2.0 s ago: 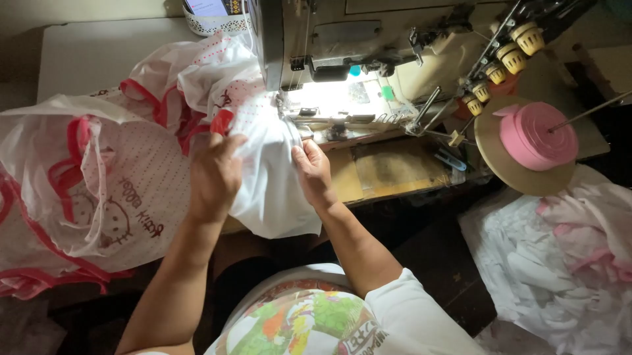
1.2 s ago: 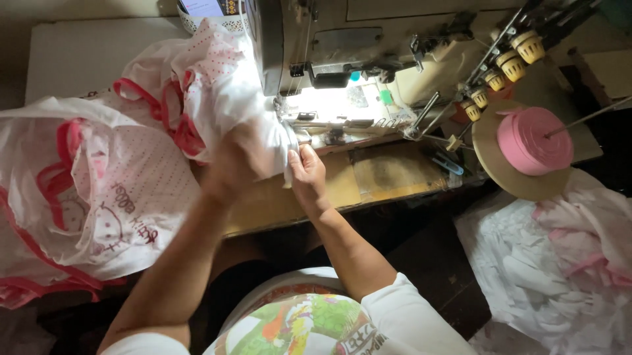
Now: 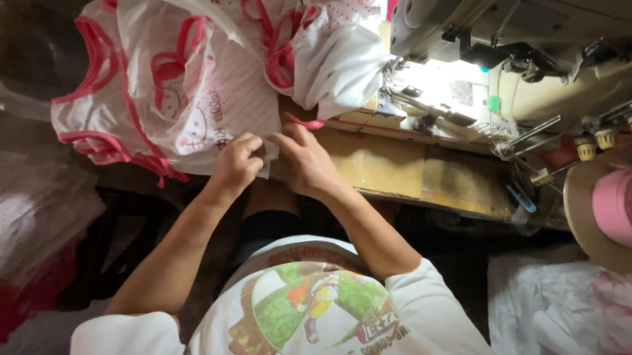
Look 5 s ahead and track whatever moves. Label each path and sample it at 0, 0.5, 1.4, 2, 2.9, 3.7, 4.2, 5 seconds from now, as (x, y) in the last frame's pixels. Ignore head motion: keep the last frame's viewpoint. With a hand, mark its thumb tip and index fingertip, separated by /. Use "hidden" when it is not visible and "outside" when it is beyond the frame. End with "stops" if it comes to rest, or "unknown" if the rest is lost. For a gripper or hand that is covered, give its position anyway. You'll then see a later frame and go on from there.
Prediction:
white Hello Kitty top with pink trim: (202, 94) (293, 264) (335, 155) (335, 152) (309, 138) (330, 124) (346, 113) (340, 104)
left hand: (256, 163)/(258, 157) (187, 298)/(237, 278) (366, 103)/(383, 105) (371, 102)/(385, 93) (381, 125)/(385, 92) (287, 100)/(304, 95) (321, 68)/(328, 62) (316, 129)/(342, 111)
right hand: (278, 164)/(273, 139) (405, 232)/(397, 211) (385, 135)/(388, 129) (384, 127)/(394, 115) (382, 130)/(374, 137) (377, 133)/(371, 142) (383, 123)/(377, 133) (384, 125)/(379, 134)

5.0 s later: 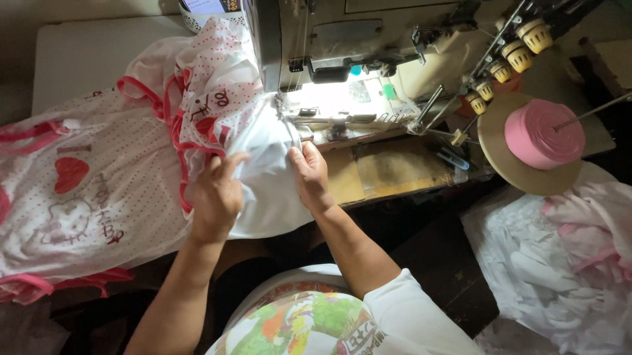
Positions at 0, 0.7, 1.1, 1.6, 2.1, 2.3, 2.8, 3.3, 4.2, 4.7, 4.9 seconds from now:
white Hello Kitty top with pink trim: (242, 146) (241, 109) (221, 101) (206, 87) stops
white Hello Kitty top with pink trim: (81, 195) (81, 195) (81, 195) (81, 195) (79, 199) (79, 198) (206, 257) (244, 203) (228, 196) (229, 188) (245, 169)
left hand: (230, 177)/(247, 152) (232, 111)/(228, 76) (271, 149)/(274, 136) (158, 151)/(158, 150) (152, 240)/(159, 230) (150, 240)/(146, 236) (159, 301)/(180, 297) (266, 139)/(266, 114) (283, 145)/(275, 125) (292, 137)/(279, 115) (264, 160)/(262, 153)
right hand: (296, 147)/(295, 156) (292, 145)/(292, 158) (297, 141)/(294, 154) (280, 164)/(278, 166) (178, 223)/(139, 221) (169, 232)/(145, 220) (370, 205)/(364, 203) (275, 142)/(276, 128) (284, 164)/(280, 173) (298, 145)/(294, 156) (296, 149)/(292, 157)

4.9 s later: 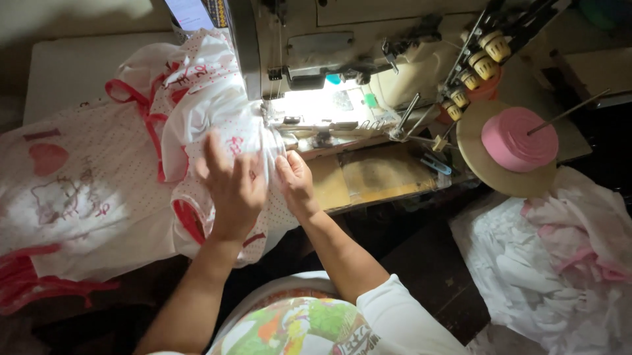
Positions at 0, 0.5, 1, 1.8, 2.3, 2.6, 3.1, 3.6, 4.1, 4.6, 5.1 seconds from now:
white Hello Kitty top with pink trim: (232, 177) (233, 174) (237, 160) (227, 149) (225, 131) (215, 124) (216, 119) (175, 92) stops
white Hello Kitty top with pink trim: (67, 187) (67, 187) (67, 187) (67, 187) (67, 187) (67, 187) (67, 187) (67, 187) (82, 197) (197, 244) (166, 194)
left hand: (251, 169)/(248, 162) (192, 148)/(206, 128) (193, 128)/(192, 106) (213, 173)/(226, 150) (200, 117)/(203, 102) (272, 159)/(274, 147) (184, 120)/(181, 115) (157, 206)/(152, 206) (94, 232)/(84, 211) (113, 227)/(132, 211) (214, 238)/(213, 217)
right hand: (282, 158)/(279, 166) (281, 160)/(278, 171) (281, 153)/(281, 167) (281, 156)/(280, 166) (279, 155)/(280, 167) (278, 153)/(278, 168) (282, 161)/(276, 166) (227, 187)/(223, 186) (143, 198)/(137, 186) (293, 162)/(296, 176) (244, 222)/(239, 221)

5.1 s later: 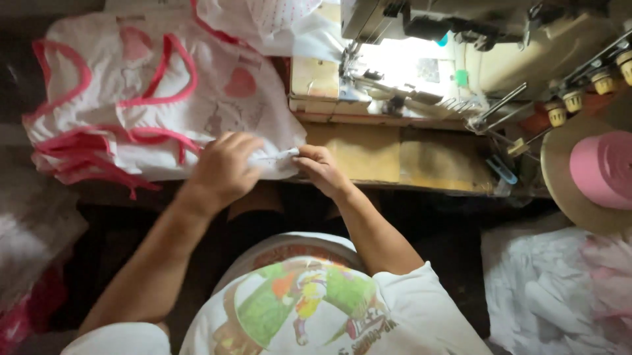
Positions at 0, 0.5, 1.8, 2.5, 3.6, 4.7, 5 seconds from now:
white Hello Kitty top with pink trim: (227, 108) (242, 128) (296, 153) (293, 133) (306, 140) (308, 121) (304, 108)
left hand: (259, 169)/(263, 148) (202, 150)/(208, 156) (329, 74)/(345, 82) (352, 101)/(346, 69) (272, 184)/(294, 167) (285, 119)/(305, 110) (280, 79)/(300, 72)
right hand: (291, 162)/(286, 159) (371, 167)/(371, 148) (343, 111)/(336, 123) (357, 97)/(346, 115) (350, 144)/(358, 128) (350, 111)/(344, 119) (351, 112)/(347, 120)

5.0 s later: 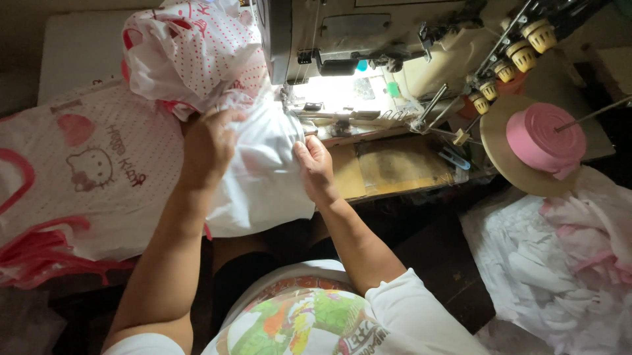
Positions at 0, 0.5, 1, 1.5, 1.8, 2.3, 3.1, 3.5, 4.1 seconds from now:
white Hello Kitty top with pink trim: (252, 153) (244, 120) (229, 89) (207, 83) (204, 71) stops
white Hello Kitty top with pink trim: (94, 163) (94, 163) (94, 163) (94, 163) (94, 163) (107, 156) (259, 187) (262, 188) (240, 184)
left hand: (225, 129)/(243, 118) (198, 84)/(210, 74) (286, 137)/(288, 124) (176, 118)/(174, 108) (182, 186)/(180, 180) (90, 213)/(92, 201) (282, 128)/(282, 113) (270, 125)/(287, 122) (299, 146)/(289, 114)
right hand: (300, 142)/(298, 150) (295, 142)/(295, 152) (296, 135)/(294, 151) (277, 163)/(273, 165) (248, 177)/(242, 168) (196, 165)/(192, 163) (292, 140)/(300, 127) (305, 143)/(295, 146) (301, 143)/(293, 157)

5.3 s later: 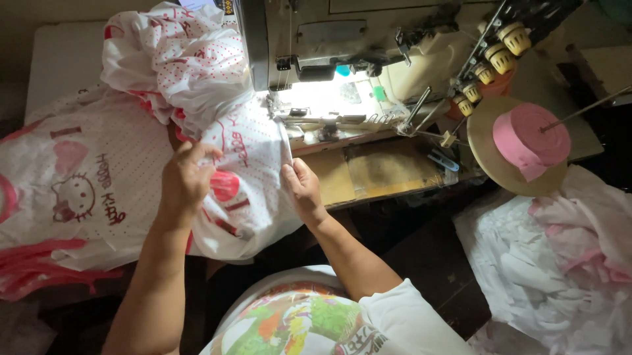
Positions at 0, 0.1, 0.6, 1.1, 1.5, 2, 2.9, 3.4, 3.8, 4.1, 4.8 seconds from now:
white Hello Kitty top with pink trim: (239, 177) (237, 171) (239, 140) (232, 147) (237, 141) (231, 120) (211, 103) (169, 84) stops
white Hello Kitty top with pink trim: (79, 189) (79, 189) (79, 189) (79, 189) (79, 189) (79, 189) (79, 189) (79, 189) (76, 192) (138, 214) (233, 200)
left hand: (208, 172)/(218, 158) (205, 157)/(215, 144) (231, 147)/(223, 122) (240, 202)/(255, 187) (239, 177)/(257, 159) (230, 120)/(229, 106) (177, 94)/(179, 85) (173, 214)/(168, 210) (134, 214)/(128, 198) (104, 256)/(103, 227) (259, 134)/(265, 124)
right hand: (286, 166)/(285, 178) (286, 164)/(284, 175) (283, 148)/(280, 157) (287, 146)/(285, 154) (287, 147)/(285, 155) (285, 145)/(283, 156) (292, 158)/(288, 161) (230, 176)/(227, 172) (144, 200)/(134, 194) (237, 190)/(216, 180) (278, 150)/(285, 139)

